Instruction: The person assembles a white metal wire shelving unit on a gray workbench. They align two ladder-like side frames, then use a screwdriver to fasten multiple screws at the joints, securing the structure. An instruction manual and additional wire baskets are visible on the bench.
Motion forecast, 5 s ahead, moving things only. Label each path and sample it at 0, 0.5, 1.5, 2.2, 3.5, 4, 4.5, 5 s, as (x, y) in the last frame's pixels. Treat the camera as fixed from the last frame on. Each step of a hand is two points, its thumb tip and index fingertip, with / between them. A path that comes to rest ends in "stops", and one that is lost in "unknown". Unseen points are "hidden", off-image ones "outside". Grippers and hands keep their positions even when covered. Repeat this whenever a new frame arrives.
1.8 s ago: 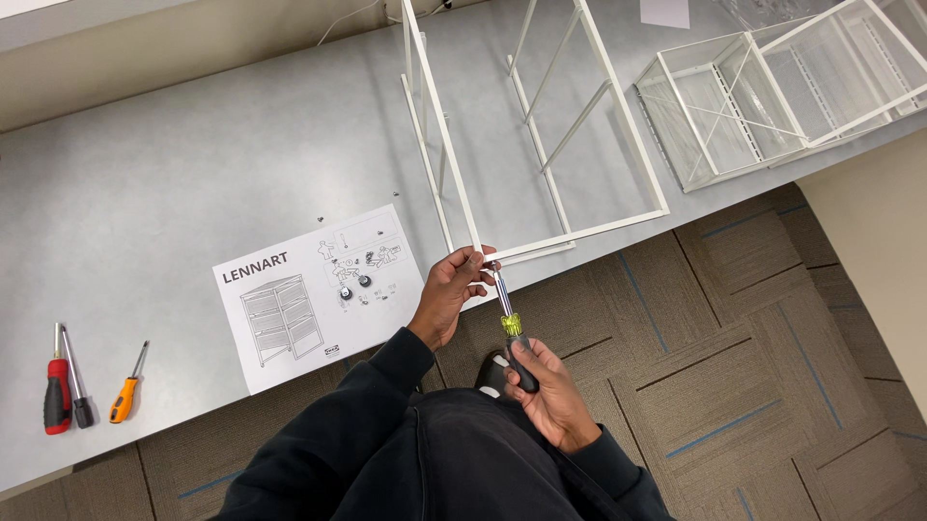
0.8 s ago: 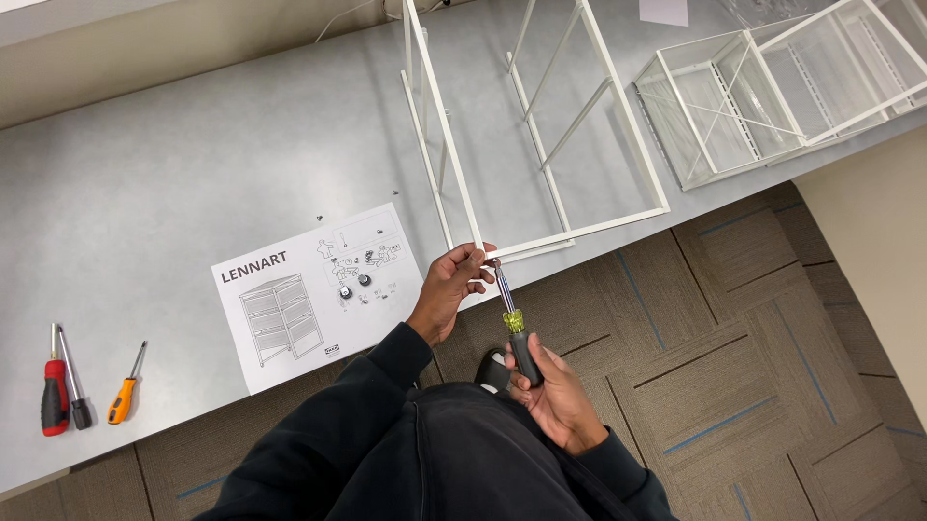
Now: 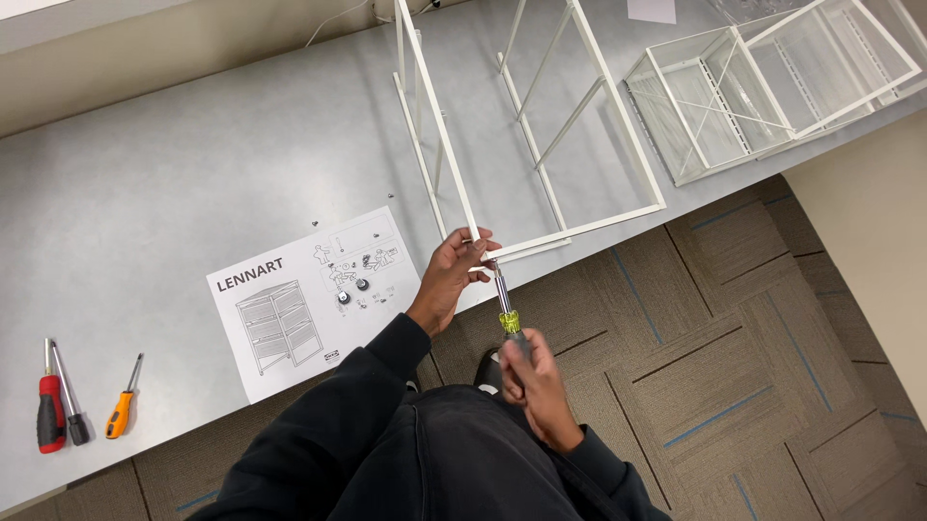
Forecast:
yellow and black screwdriver: (511, 324) (510, 327) (512, 325) (521, 326) (533, 407) (531, 398) (583, 336) (657, 309)
small screw: (314, 223) (314, 223) (314, 223) (314, 223) hidden hidden (582, 270) (722, 248)
left hand: (484, 244)/(489, 238) (488, 240)/(485, 237) (491, 241)/(491, 237) (490, 245)/(490, 239) (335, 229)/(335, 219) (403, 253)/(402, 251) (553, 275)/(551, 270) (618, 257)/(615, 253)
right hand: (508, 346)/(508, 349) (528, 332)/(497, 339) (533, 332)/(494, 337) (508, 339)/(525, 328) (526, 420)/(534, 412) (526, 414)/(536, 402) (582, 352)/(583, 337) (660, 323)/(656, 311)

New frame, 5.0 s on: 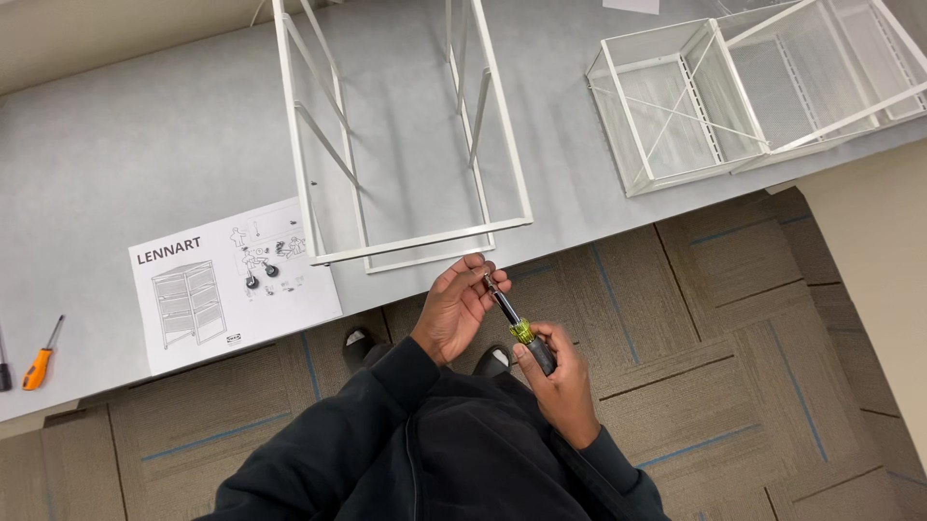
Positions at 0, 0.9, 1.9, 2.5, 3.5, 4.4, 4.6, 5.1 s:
yellow and black screwdriver: (523, 331) (534, 303) (530, 309) (514, 286) (513, 292) (515, 291) (514, 292) (511, 301)
white metal shelving frame: (401, 123) (401, 123) (401, 123) (401, 123) (401, 123) (401, 123) (387, 106) (385, 103)
small screw: (488, 278) (520, 235) (517, 243) (488, 226) (500, 238) (490, 222) stops
left hand: (483, 271)/(481, 266) (507, 243)/(520, 242) (515, 249)/(526, 255) (482, 231)/(495, 236) (501, 238)/(518, 243) (494, 224)/(513, 227) (474, 215)/(499, 212) (481, 215)/(503, 212)
right hand: (518, 348)/(526, 333) (528, 314)/(531, 316) (515, 305)/(541, 260) (496, 288)/(541, 222) (500, 292)/(533, 241) (496, 278)/(521, 214) (497, 280)/(520, 221) (494, 273)/(514, 226)

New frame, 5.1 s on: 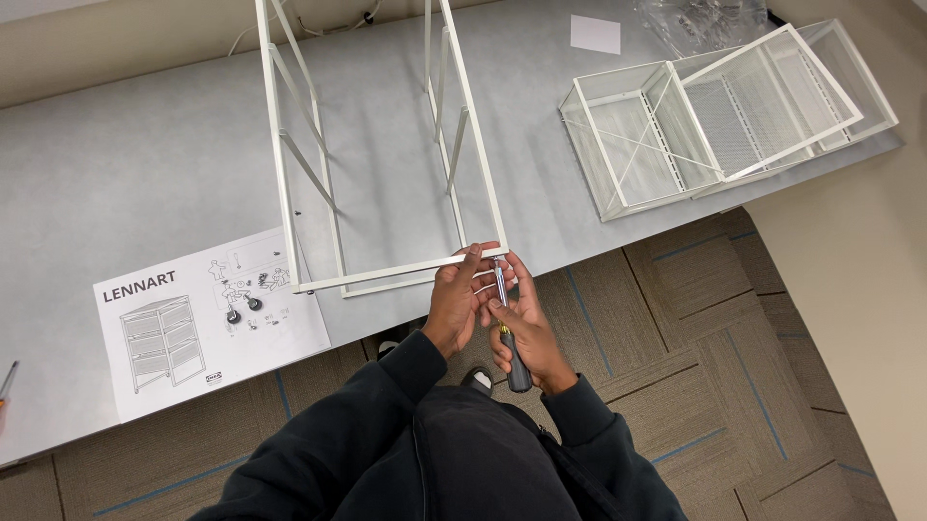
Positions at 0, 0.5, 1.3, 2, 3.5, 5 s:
yellow and black screwdriver: (508, 329) (504, 329) (501, 311) stops
left hand: (477, 247)/(496, 242) (499, 284)/(494, 248) (494, 268)/(488, 238) (482, 226)/(492, 230) stops
right hand: (492, 302)/(507, 255) (486, 303)/(510, 251) (481, 330)/(506, 306) (502, 314)/(505, 315) (502, 328)/(498, 335) (524, 314)/(490, 326)

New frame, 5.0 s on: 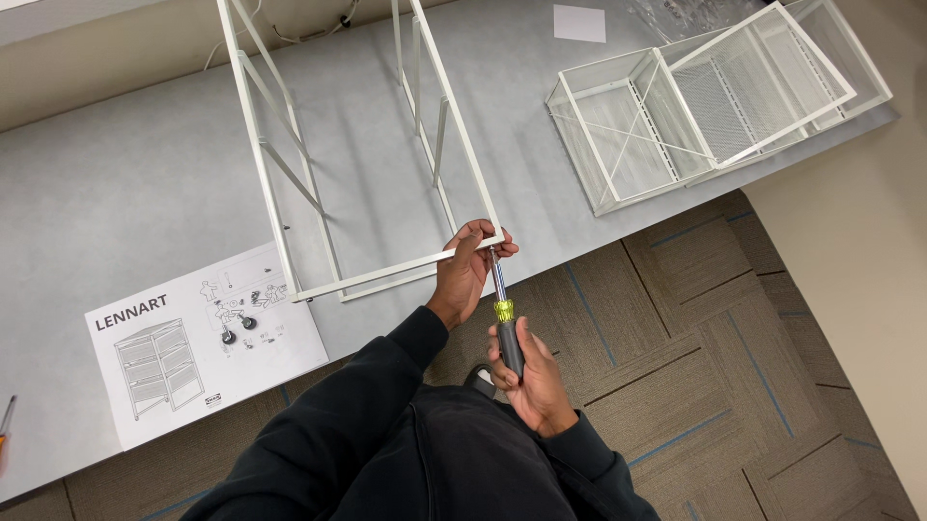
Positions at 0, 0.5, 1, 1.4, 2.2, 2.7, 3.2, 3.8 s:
right hand: (523, 319)/(490, 333) (511, 328)/(510, 333) (513, 327)/(505, 332) (505, 333)/(516, 331) (513, 327)/(497, 333) (484, 336)/(503, 329) (494, 328)/(512, 324) (504, 323)/(523, 310)

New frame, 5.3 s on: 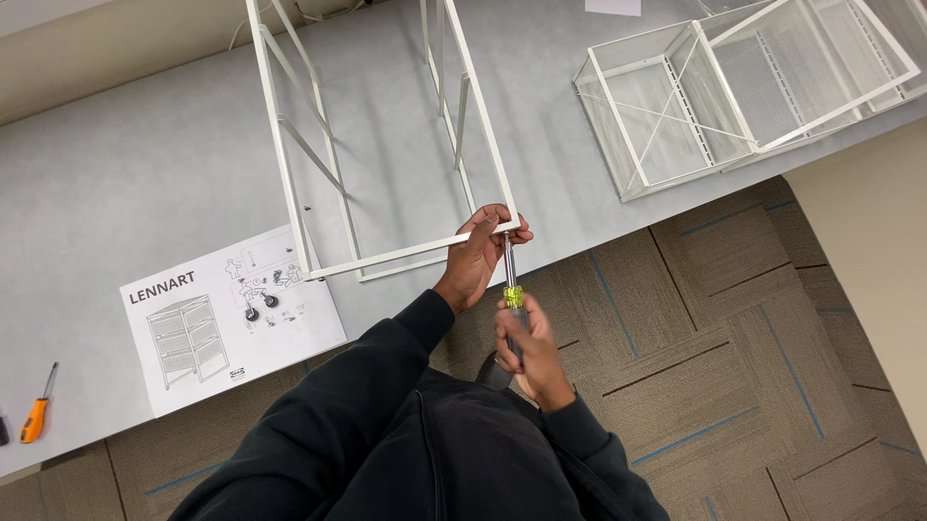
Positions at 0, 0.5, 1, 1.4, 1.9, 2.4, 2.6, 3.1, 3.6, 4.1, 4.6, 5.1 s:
yellow and black screwdriver: (513, 298) (515, 300) (514, 296) (518, 295) (516, 288) (508, 316) (447, 333) (315, 244) (336, 233) (502, 227) (567, 234) (562, 231)
white metal shelving frame: (384, 123) (383, 126) (380, 121) (380, 123) (385, 129) (384, 124) (384, 124) (384, 124) (383, 128) (373, 140) (393, 153) (377, 158)
left hand: (493, 216)/(506, 215) (492, 219)/(506, 217) (489, 216)/(502, 215) (488, 214)/(500, 213) (488, 208)/(501, 207) (470, 249)/(467, 233) (405, 297)/(406, 296) (374, 300)/(376, 300) (336, 268)/(361, 275) (299, 263)/(318, 293) (317, 278)/(331, 304) (332, 253)/(351, 276)
right hand: (507, 311)/(503, 302) (534, 297)/(500, 306) (531, 294)/(501, 307) (531, 294)/(498, 294) (511, 292)/(495, 287) (501, 325)/(490, 331) (424, 347)/(437, 353) (300, 260)/(333, 268) (307, 255)/(329, 259) (469, 250)/(484, 244) (533, 246)/(535, 231) (536, 234)/(537, 226)

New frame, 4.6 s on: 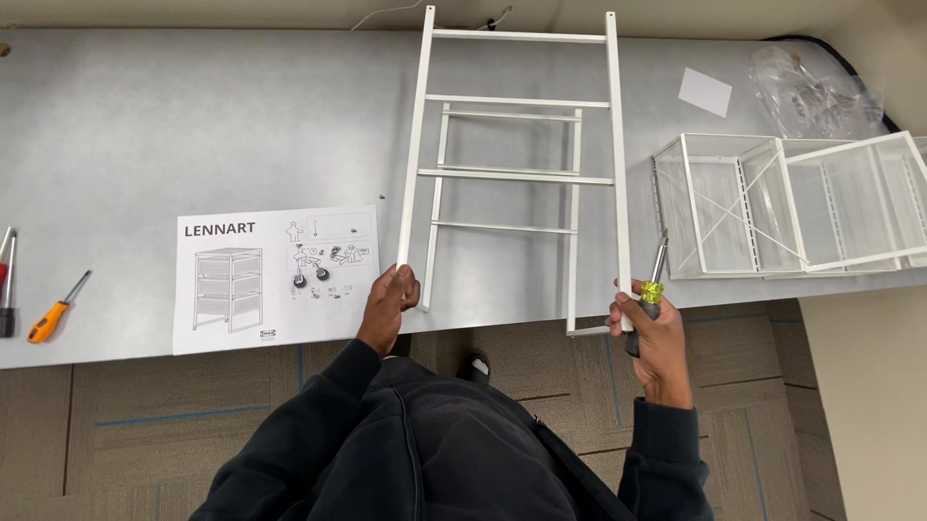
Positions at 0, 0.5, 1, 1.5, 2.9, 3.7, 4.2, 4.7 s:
yellow and black screwdriver: (652, 294) (634, 289) (583, 290) (558, 334) (467, 364) (428, 365) (444, 364) (452, 370)
white metal shelving frame: (516, 174) (500, 174) (484, 156) (520, 149) (541, 170) stops
small screw: hidden hidden hidden hidden hidden (414, 309) (429, 308) (449, 313)
left hand: (402, 265)/(406, 293) (446, 248)/(452, 275) (585, 244)/(553, 232) (634, 264)/(615, 243) (340, 303)/(343, 297) (407, 306)/(418, 302) (422, 306)/(436, 302) (442, 310)/(455, 309)
right hand: (617, 296)/(618, 282) (609, 285)/(608, 276) (568, 279)/(567, 282) (561, 303)/(560, 299) (449, 365)/(452, 371) (416, 366)/(430, 358) (431, 366)/(449, 353) (439, 373)/(449, 366)

